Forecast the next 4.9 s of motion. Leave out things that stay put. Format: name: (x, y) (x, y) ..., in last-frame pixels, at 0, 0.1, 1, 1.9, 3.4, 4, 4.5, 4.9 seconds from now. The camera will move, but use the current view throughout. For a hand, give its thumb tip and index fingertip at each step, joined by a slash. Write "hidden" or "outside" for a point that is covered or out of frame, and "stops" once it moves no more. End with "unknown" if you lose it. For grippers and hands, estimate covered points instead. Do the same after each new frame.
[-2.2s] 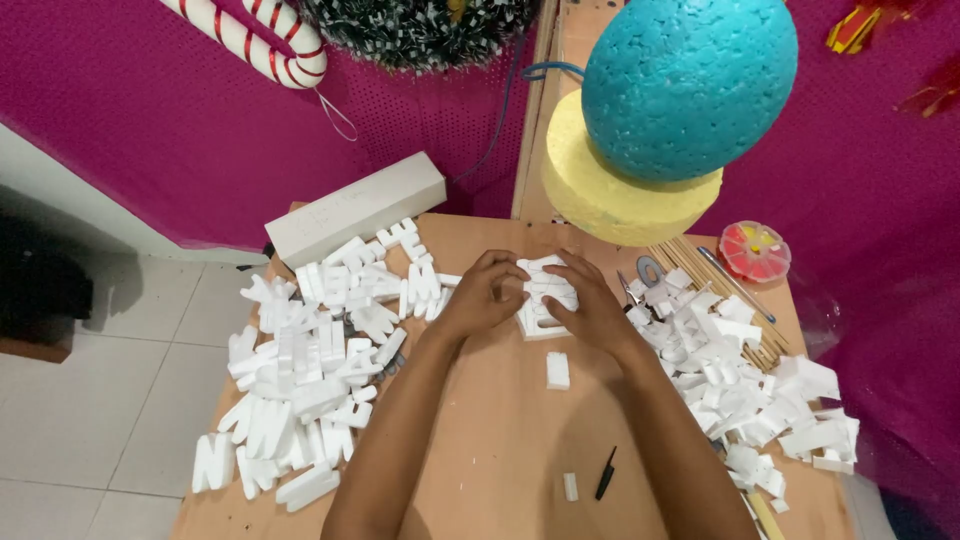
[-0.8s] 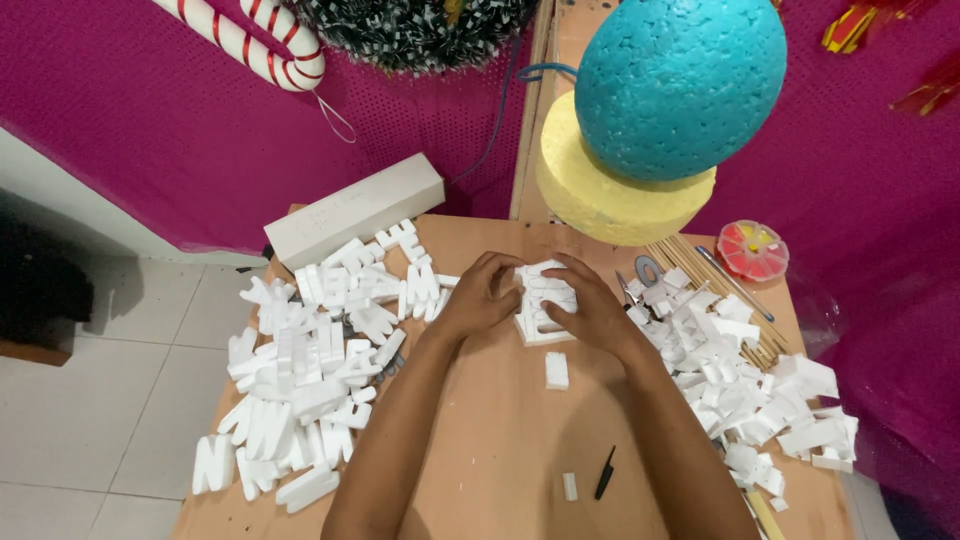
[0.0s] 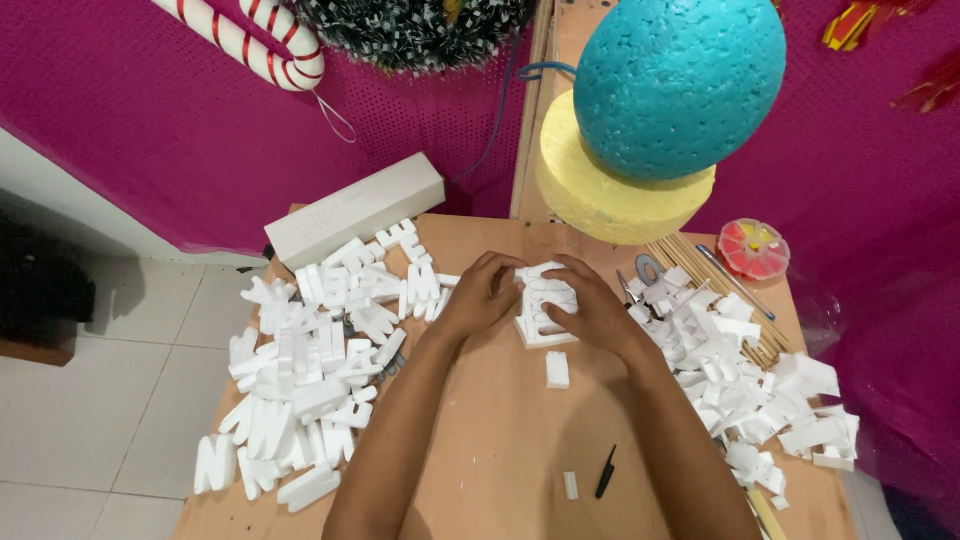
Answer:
right hand: (549, 309)/(541, 274) (551, 310)/(540, 274) (548, 312)/(538, 276) (548, 316)/(538, 279) (549, 321)/(539, 286) (550, 325)/(539, 289) stops

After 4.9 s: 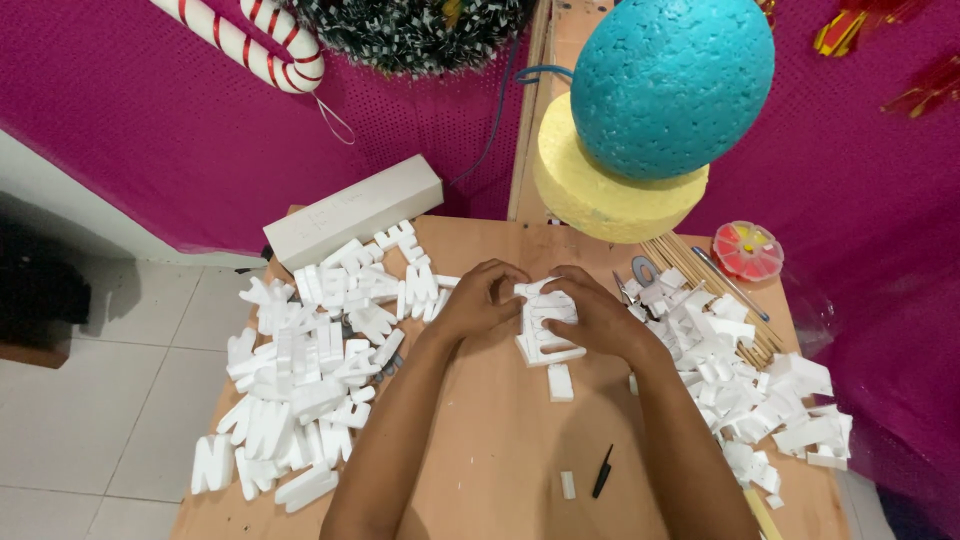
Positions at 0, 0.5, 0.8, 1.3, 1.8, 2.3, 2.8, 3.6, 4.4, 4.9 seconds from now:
right hand: (550, 327)/(541, 294) (550, 327)/(542, 292) (551, 327)/(544, 292) (549, 326)/(543, 291) (554, 326)/(544, 291) (555, 324)/(544, 289) (557, 323)/(544, 287) (556, 320)/(541, 284) (550, 372)/(536, 287) (551, 365)/(538, 288)

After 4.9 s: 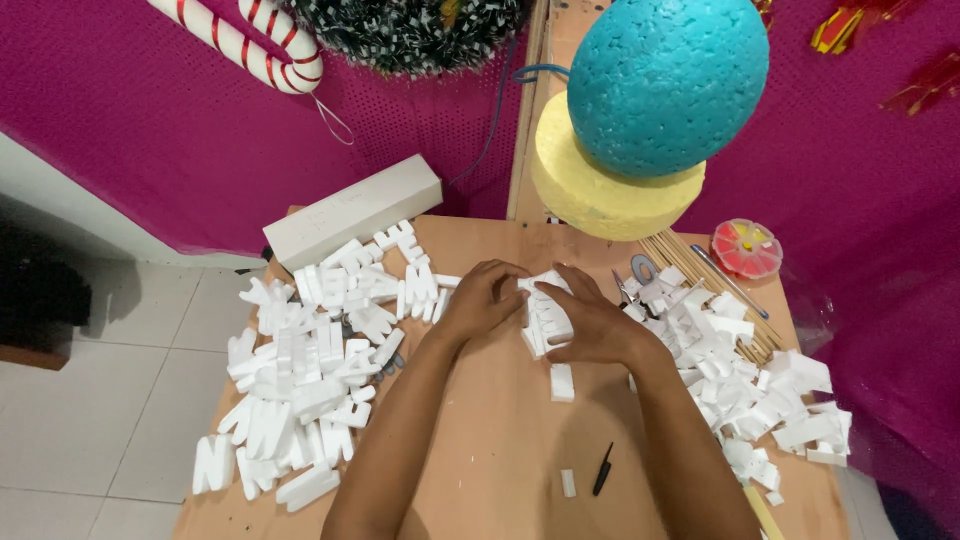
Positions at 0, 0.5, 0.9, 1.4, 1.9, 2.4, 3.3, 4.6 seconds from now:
white foam slab with letter outlines: (550, 314) (549, 311) (549, 310) (547, 307) (546, 305) (546, 302) stops
left hand: (525, 298)/(528, 276) (522, 290)/(528, 274) (522, 289)/(529, 272) (516, 282)/(527, 267) (515, 281)/(526, 265) (515, 280)/(527, 265) (517, 296)/(528, 277) (518, 304)/(530, 278)
right hand: (551, 364)/(537, 287) (548, 361)/(536, 285) (551, 361)/(535, 286) (549, 356)/(535, 284) (549, 353)/(533, 283) (549, 350)/(533, 284) stops

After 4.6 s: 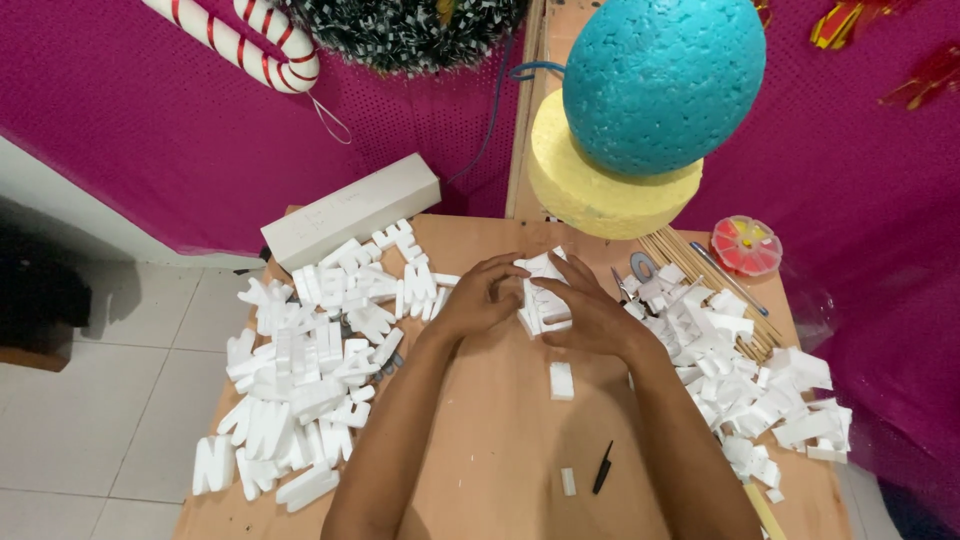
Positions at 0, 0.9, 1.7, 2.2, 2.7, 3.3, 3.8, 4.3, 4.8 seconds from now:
left hand: (517, 302)/(528, 276) (519, 332)/(537, 275) (522, 336)/(538, 273) (520, 335)/(536, 271) stops
right hand: (547, 343)/(531, 282) (545, 338)/(532, 281) (549, 337)/(532, 281) (552, 333)/(534, 279) (553, 332)/(532, 279) (558, 318)/(535, 279) stops

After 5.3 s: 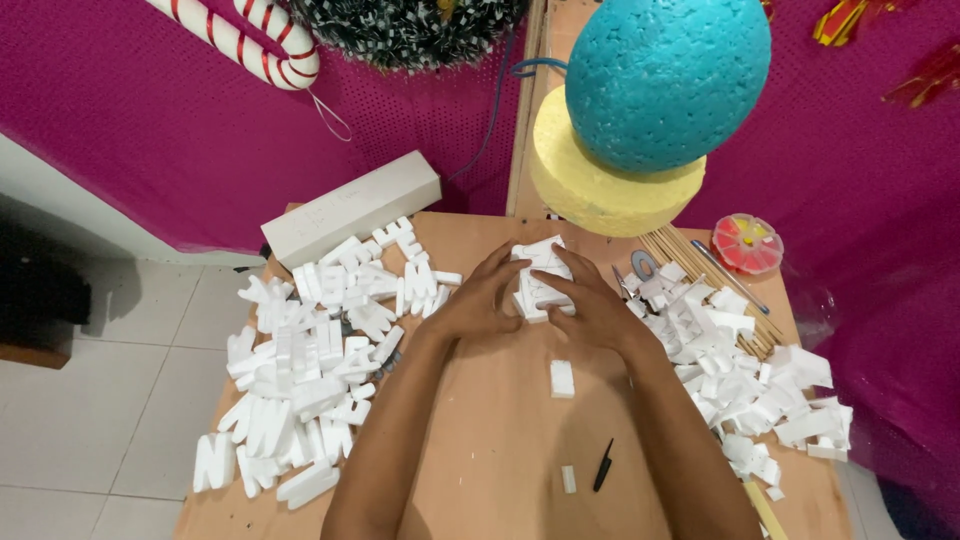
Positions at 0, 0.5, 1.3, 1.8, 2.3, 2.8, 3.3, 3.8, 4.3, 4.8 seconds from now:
white foam slab with letter outlines: (543, 279) (542, 279) (542, 280) (542, 280) (541, 281) (542, 280) (539, 267) (541, 255) (616, 267) (522, 363)
left hand: (518, 327)/(534, 261) (517, 327)/(532, 261) (515, 329)/(531, 264) (515, 331)/(531, 264) (516, 331)/(531, 264) (515, 331)/(531, 263) (510, 307)/(528, 254) (492, 284)/(513, 249) (470, 328)/(477, 299) (501, 381)/(507, 358)
right hand: (554, 312)/(532, 276) (553, 315)/(532, 277) (550, 318)/(531, 278) (550, 318)/(531, 279) (549, 317)/(531, 279) (552, 330)/(532, 278) (560, 311)/(536, 274) (556, 304)/(554, 285) (623, 320)/(625, 308) (561, 403)/(558, 406)

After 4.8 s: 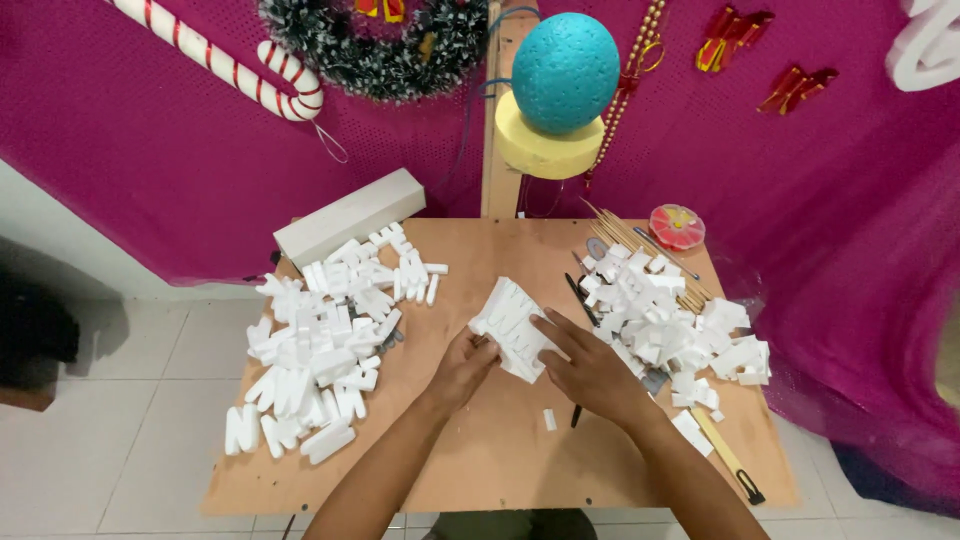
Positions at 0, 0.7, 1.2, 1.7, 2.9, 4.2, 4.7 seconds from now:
white foam slab with letter outlines: (514, 328) (513, 330) (512, 328) (520, 328) (495, 386) (492, 395) (492, 395)
small white foam letter cutout: hidden hidden hidden (553, 360) (558, 331) (534, 298) (524, 286)
left hand: (498, 345)/(501, 329) (509, 350)/(502, 335) (516, 352)/(505, 334) (516, 352)/(505, 333) (483, 375)/(481, 348) (491, 300)/(496, 305) (490, 267)/(505, 275)
right hand: (548, 358)/(546, 357) (541, 354)/(540, 359) (524, 374)/(534, 363) (559, 370)/(566, 364) (575, 331)/(572, 311) (539, 297)/(537, 287) (535, 284)/(527, 276)

